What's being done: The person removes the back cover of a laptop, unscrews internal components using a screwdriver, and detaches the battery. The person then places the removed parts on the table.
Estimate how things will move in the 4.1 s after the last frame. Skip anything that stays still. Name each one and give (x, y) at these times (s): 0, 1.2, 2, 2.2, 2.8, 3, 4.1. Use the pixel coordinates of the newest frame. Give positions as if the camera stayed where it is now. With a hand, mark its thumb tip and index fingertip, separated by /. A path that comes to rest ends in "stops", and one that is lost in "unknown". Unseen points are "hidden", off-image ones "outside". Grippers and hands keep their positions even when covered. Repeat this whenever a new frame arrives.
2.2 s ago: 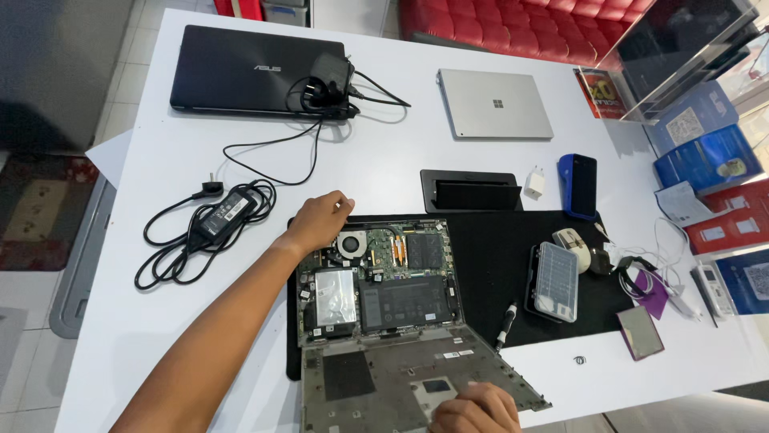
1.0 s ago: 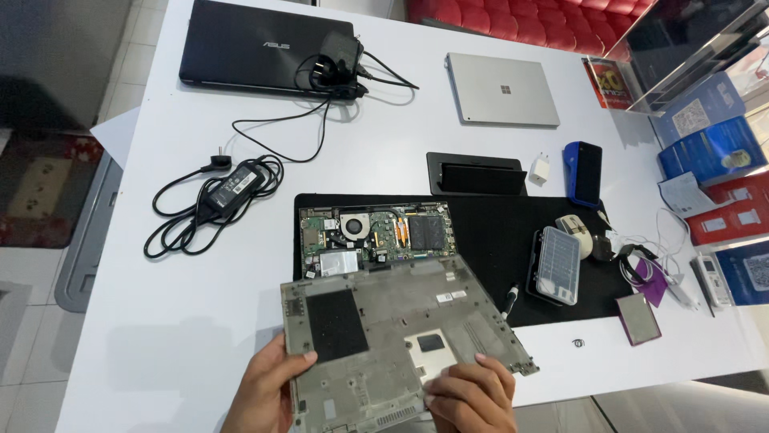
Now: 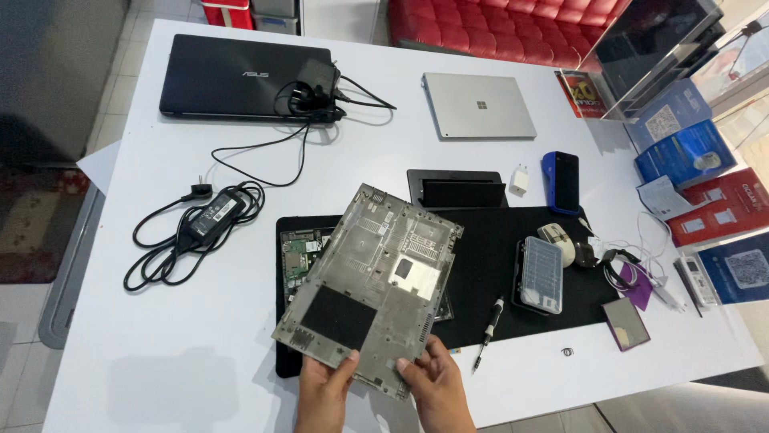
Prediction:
gray laptop back cover: (373, 289) (386, 241) (397, 154) stops
black and white precision screwdriver: (489, 331) (489, 331) (489, 331) (489, 331) (489, 331) (489, 331) (491, 310)
left hand: (353, 352)/(327, 320) (351, 314)/(334, 300) (313, 337)/(282, 303) (313, 338)/(280, 301) (313, 326)/(274, 296) (333, 312)/(286, 287) (377, 303)/(366, 291)
right hand: (400, 359)/(405, 333) (461, 293)/(456, 273) (461, 157)/(456, 146) (453, 149)/(453, 145) (468, 228)/(463, 228) (480, 292)/(474, 297) (492, 303)/(488, 304)

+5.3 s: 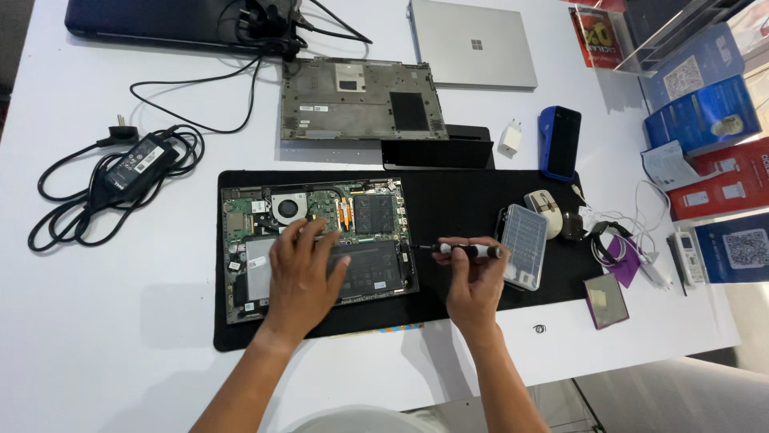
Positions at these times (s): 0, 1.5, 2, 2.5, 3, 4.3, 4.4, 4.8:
black and white precision screwdriver: (459, 249) (429, 227) hidden hidden hidden hidden hidden hidden
left hand: (348, 259)/(336, 242) (425, 226)/(434, 223) (436, 232)/(437, 233) (426, 232)/(436, 226) (419, 228)/(441, 214) stops
right hand: (461, 248)/(473, 240) (421, 233)/(422, 230) (423, 231)/(431, 237) (413, 236)/(427, 213) (416, 226)/(434, 198) (415, 228)/(438, 185) (409, 240)/(433, 187) (416, 236)/(438, 190)

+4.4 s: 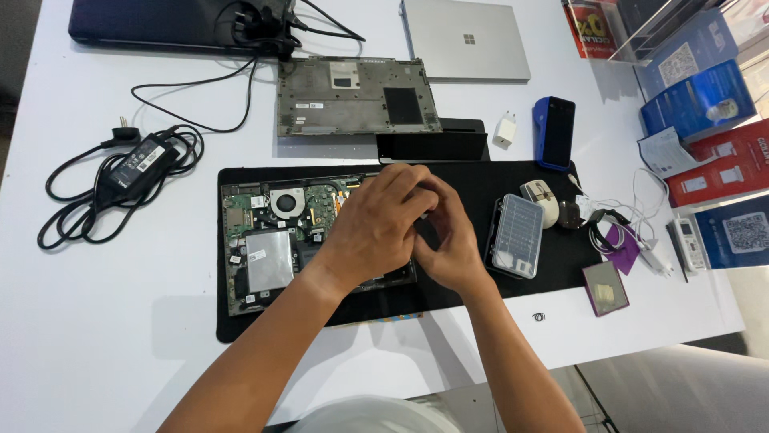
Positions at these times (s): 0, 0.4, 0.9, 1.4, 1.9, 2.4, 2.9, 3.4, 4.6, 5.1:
black and white precision screwdriver: hidden hidden (442, 213) (476, 231) (500, 273) (506, 301) (464, 276) (447, 274) (431, 267) (425, 264)
left hand: (410, 218)/(428, 204) (407, 218)/(428, 200) (377, 226)/(404, 191) (411, 241)/(416, 212) (415, 209)/(428, 194) (413, 192)/(422, 166) (384, 279)/(391, 269) (383, 281)/(388, 274) (437, 272)/(440, 270) (436, 269)/(436, 272)
right hand: (401, 229)/(423, 176) (409, 225)/(428, 179) (429, 210)/(447, 200) (488, 223)/(492, 225) (518, 268)/(516, 272) (525, 300)/(523, 300) (465, 275)/(476, 264) (444, 275)/(453, 263) (425, 274)/(432, 274) (416, 284)/(422, 251)

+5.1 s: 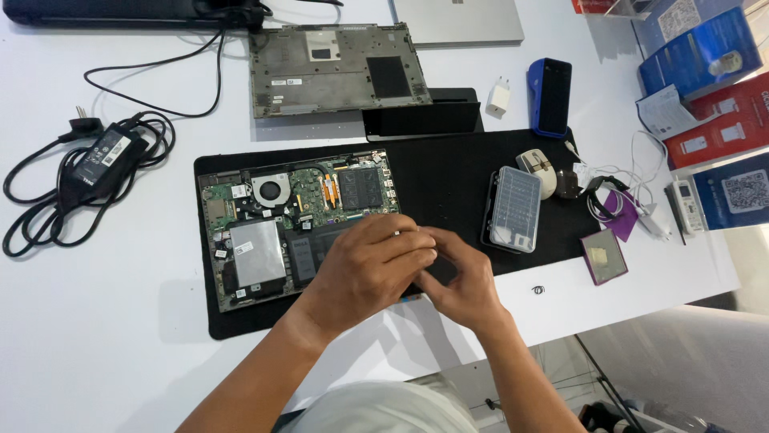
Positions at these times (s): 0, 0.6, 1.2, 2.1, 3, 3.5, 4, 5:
black and white precision screwdriver: (421, 247) (421, 241) (420, 238) (422, 237) (481, 240) (503, 261) (470, 252) (319, 275)
left hand: (432, 252)/(432, 255) (404, 248)/(426, 252) (407, 241)/(428, 243) (408, 240)/(437, 235) (408, 245)/(419, 226) (412, 173)/(423, 155) (348, 206)/(351, 178) (283, 299)/(282, 283)
right hand: (412, 266)/(416, 232) (413, 256)/(428, 223) (407, 250)/(430, 209) (410, 248)/(429, 217) (502, 235)/(526, 230) (523, 257)/(540, 258) (483, 253)/(508, 227) (316, 280)/(326, 264)

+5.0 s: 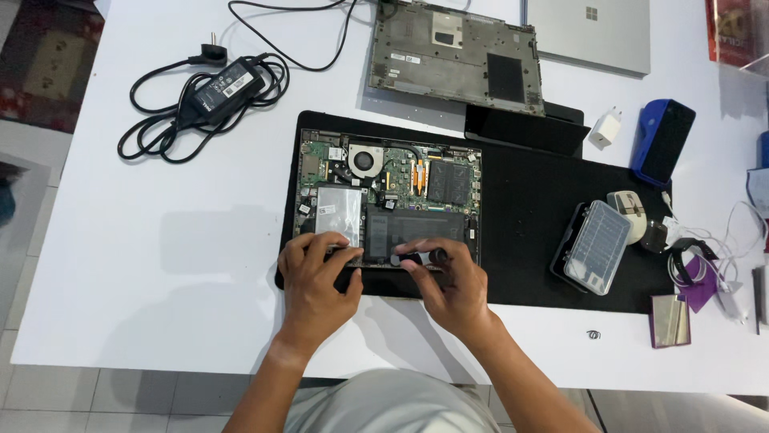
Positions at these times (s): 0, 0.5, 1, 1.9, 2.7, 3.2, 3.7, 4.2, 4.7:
black and white precision screwdriver: (408, 259) (400, 263) (369, 267) hidden (379, 282) (388, 279) (396, 276) (400, 271) (410, 266)
left hand: (355, 270)/(360, 254) (357, 270)/(367, 253) (371, 285)/(372, 274) (377, 298)/(380, 289) (369, 303)/(379, 288) (383, 301)/(391, 289) (392, 301)/(401, 281) (408, 282)/(407, 270) (417, 273)/(410, 269)
right hand: (404, 263)/(419, 250) (388, 267)/(404, 254) (373, 272)/(358, 264) (380, 291)/(385, 259) (380, 296)/(387, 263) (385, 288)/(395, 256) (386, 289)/(405, 255) (401, 283)/(403, 251) (405, 280)/(397, 241)

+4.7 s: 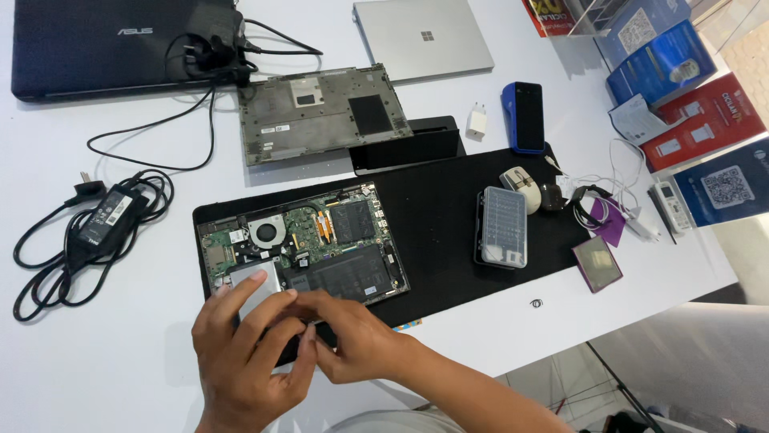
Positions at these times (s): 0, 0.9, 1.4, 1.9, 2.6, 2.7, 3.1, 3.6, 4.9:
black and white precision screwdriver: (304, 321) (301, 317) (302, 320) (289, 318) (338, 288) (347, 282) (403, 264) (476, 243) (303, 257)
tiny screw: hidden hidden hidden hidden (300, 327) (308, 322) (362, 291) hidden hidden
left hand: (305, 327)/(301, 326) (308, 316)/(299, 317) (308, 322)/(298, 322) (273, 334)/(285, 325) (295, 345)/(301, 316) (301, 330)/(308, 313) (354, 303)/(358, 285) (398, 211)/(410, 200) (265, 299)/(269, 276)
right hand: (309, 334)/(288, 303) (300, 319)/(296, 307) (299, 325)/(294, 314) (285, 342)/(279, 302) (340, 286)/(352, 263) (353, 277)/(365, 256) (411, 259)/(422, 244) (492, 235)/(505, 232) (309, 261)/(305, 246)

